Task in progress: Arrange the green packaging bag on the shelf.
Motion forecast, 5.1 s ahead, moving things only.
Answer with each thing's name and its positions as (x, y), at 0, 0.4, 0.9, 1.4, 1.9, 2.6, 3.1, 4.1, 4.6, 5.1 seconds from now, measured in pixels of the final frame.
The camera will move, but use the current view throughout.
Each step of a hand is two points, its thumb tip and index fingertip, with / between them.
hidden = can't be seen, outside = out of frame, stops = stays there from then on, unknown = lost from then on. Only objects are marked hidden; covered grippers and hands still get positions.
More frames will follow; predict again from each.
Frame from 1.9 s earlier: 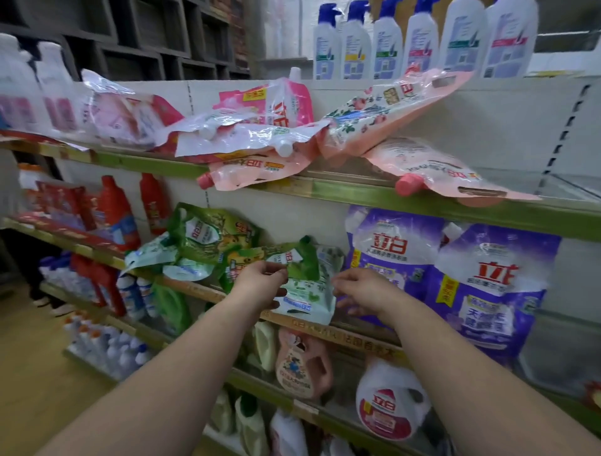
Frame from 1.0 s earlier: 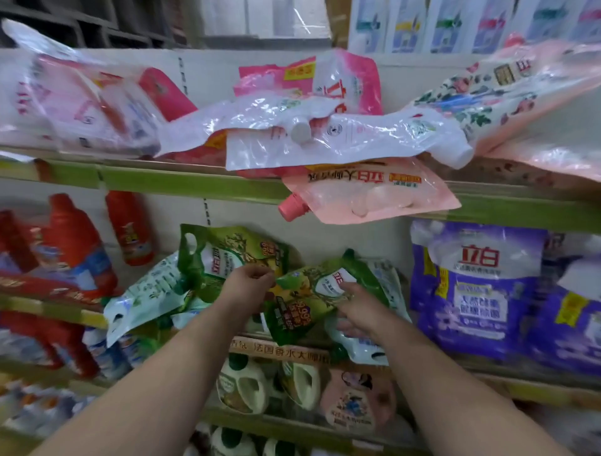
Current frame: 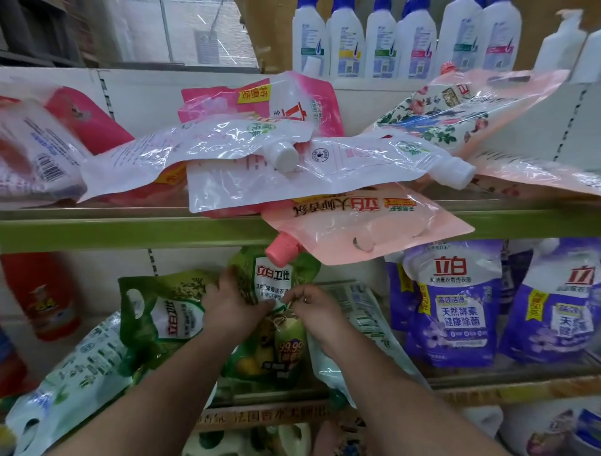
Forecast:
green detergent pouch: (270, 315) (260, 319) (257, 319) (261, 320) (265, 314) stops
green detergent pouch: (362, 324) (362, 324) (362, 324) (362, 324) (351, 337) (351, 329) (351, 289) (341, 290) (338, 290) (334, 287)
left hand: (275, 301)/(231, 270) (256, 307)/(244, 300) (256, 312)/(248, 305) (246, 338)/(224, 341) (356, 383)/(334, 368) (346, 358)/(350, 357) (337, 255)/(333, 258) (347, 308)/(330, 271) (326, 317)/(314, 278) (319, 335)/(320, 325)
right hand: (293, 310)/(281, 302) (312, 320)/(294, 318) (331, 345)/(314, 342) (338, 342)/(322, 339) (375, 363)/(363, 347) (385, 348)/(378, 341) (413, 271)/(394, 279) (368, 299)/(367, 288) (373, 297)/(376, 302) (347, 333)/(333, 303)

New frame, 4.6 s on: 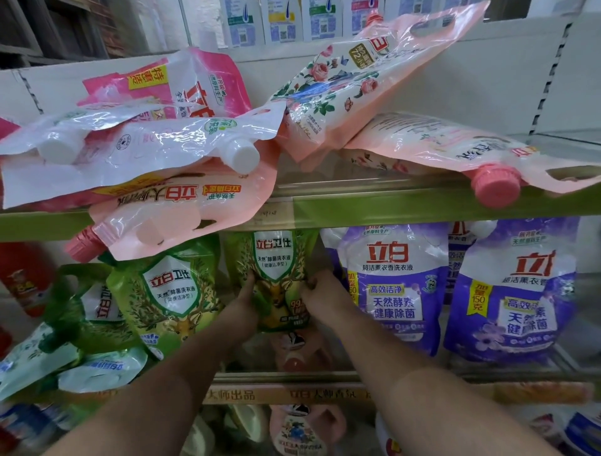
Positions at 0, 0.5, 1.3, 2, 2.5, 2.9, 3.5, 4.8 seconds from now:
green detergent pouch: (169, 299) (169, 299) (171, 293) (162, 284) (173, 294) (186, 306) (261, 302) (264, 300)
left hand: (253, 305)/(246, 266) (240, 323)/(250, 312) (178, 336)/(189, 336) (177, 316)/(185, 317) (157, 306)/(162, 300) (162, 318)/(166, 308) (240, 315)/(237, 301) (217, 344)/(207, 330)
right hand: (302, 285)/(306, 291) (268, 322)/(267, 291) (205, 337)/(199, 325) (209, 311)/(213, 307) (188, 315)/(205, 310) (203, 333)/(222, 324) (275, 330)/(285, 317) (275, 341)/(296, 316)

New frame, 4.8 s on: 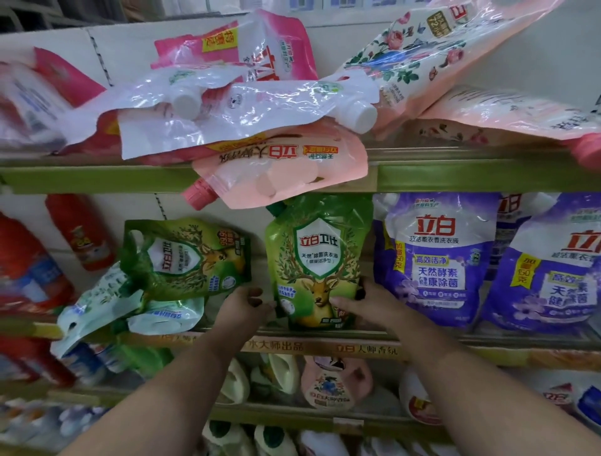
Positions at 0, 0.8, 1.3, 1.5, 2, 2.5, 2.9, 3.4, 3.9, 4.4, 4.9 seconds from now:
green detergent pouch: (317, 263) (327, 265) (333, 263) stops
green detergent pouch: (185, 257) (197, 254) (203, 253) (199, 251) (204, 255) (213, 256) (220, 250) (232, 244) (240, 242) (240, 243) (229, 241)
left hand: (273, 300)/(260, 288) (178, 284)/(183, 282) (161, 266)/(171, 273) (160, 265)/(165, 273) (161, 282)/(157, 290) (173, 279)/(183, 280) (181, 287)/(186, 295) (204, 253)/(205, 244) (206, 242)/(211, 232) (220, 259)/(217, 252) (207, 264)/(201, 252)
right hand: (328, 300)/(342, 281) (275, 298)/(324, 292) (207, 259)/(232, 245) (207, 252)/(223, 241) (210, 239)/(221, 215) (226, 246)/(239, 241) (246, 243)/(245, 250) (255, 243)/(259, 249) (232, 257)/(273, 241) (240, 269)/(266, 256) (238, 265)/(269, 258)

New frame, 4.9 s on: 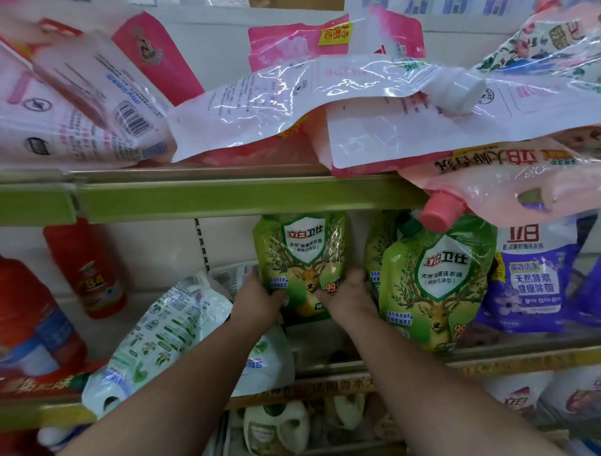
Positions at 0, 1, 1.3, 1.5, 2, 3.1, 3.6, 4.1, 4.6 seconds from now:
green detergent pouch: (155, 340) (158, 336) (167, 331) (161, 344) (165, 346) (173, 303) (251, 298) (290, 278) (321, 280)
left hand: (283, 293)/(272, 279) (194, 330)/(191, 326) (169, 349)/(160, 330) (169, 356)/(119, 358) (112, 372)/(107, 365) (167, 348)/(129, 303) (245, 314)/(237, 309) (283, 303)/(279, 289) (314, 325)/(300, 300)
right hand: (317, 290)/(348, 279) (257, 355)/(272, 335) (229, 348)/(238, 325) (203, 353)/(204, 327) (184, 404)/(176, 349) (210, 266)/(212, 290) (280, 294)/(297, 274) (323, 300)/(330, 288) (358, 298)/(364, 288)

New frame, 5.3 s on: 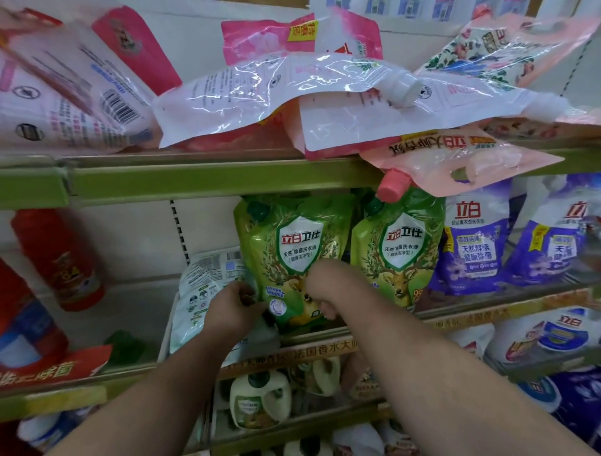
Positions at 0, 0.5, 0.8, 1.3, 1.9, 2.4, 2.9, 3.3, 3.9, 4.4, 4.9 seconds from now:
green detergent pouch: (208, 296) (216, 307) (212, 306) (210, 299) (192, 281) (201, 268) (193, 265) (181, 256) (179, 247) (170, 241) (170, 241)
left hand: (266, 303)/(253, 294) (190, 335)/(164, 338) (214, 348)/(204, 331) (195, 325)/(201, 332) (134, 253)/(134, 252) (186, 309)/(165, 275) (191, 302)/(177, 286) (183, 281)/(169, 275) (172, 286)/(168, 275) (185, 295)/(184, 303) (293, 288)/(289, 288)
right hand: (316, 288)/(321, 296) (250, 316)/(259, 322) (236, 342)/(256, 327) (253, 348)/(253, 336) (214, 277)/(228, 291) (219, 249)/(231, 270) (207, 288)/(233, 274) (204, 278)/(230, 260) (198, 309)/(220, 274) (217, 303)/(239, 266) (339, 313)/(347, 262)

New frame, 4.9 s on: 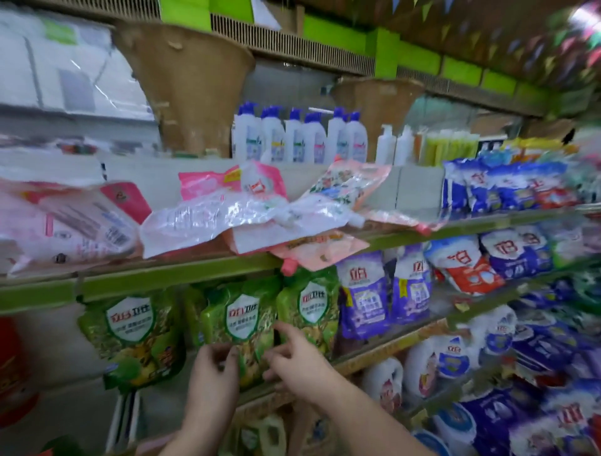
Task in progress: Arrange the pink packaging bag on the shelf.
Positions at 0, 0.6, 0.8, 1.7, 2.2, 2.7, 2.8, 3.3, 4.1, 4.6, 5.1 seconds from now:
bright pink detergent pouch: (113, 199) (113, 199) (113, 199) (60, 198) (82, 170) (117, 174) (113, 173) (90, 172) (111, 172) (70, 152) (70, 152)
pale pink and white detergent pouch: (42, 230) (42, 230) (42, 230) (42, 230) (42, 230) (42, 230) (42, 230) (42, 230) (18, 240) (13, 238) outside
left hand: (233, 345)/(231, 345) (237, 274)/(231, 265) (206, 259)/(198, 249) outside outside (43, 128)/(43, 135) (39, 133)/(42, 137) (14, 146)/(13, 154) (21, 169)/(31, 176) (1, 176)/(17, 184) (7, 138)/(1, 161)
right hand: (264, 353)/(268, 321) (261, 290)/(262, 256) (243, 278)/(241, 247) (80, 183)/(104, 156) (117, 138)/(120, 148) (148, 133)/(159, 144) (138, 138)/(148, 151) (117, 136)/(126, 146) (142, 160)/(160, 178) (53, 185)/(77, 190) outside

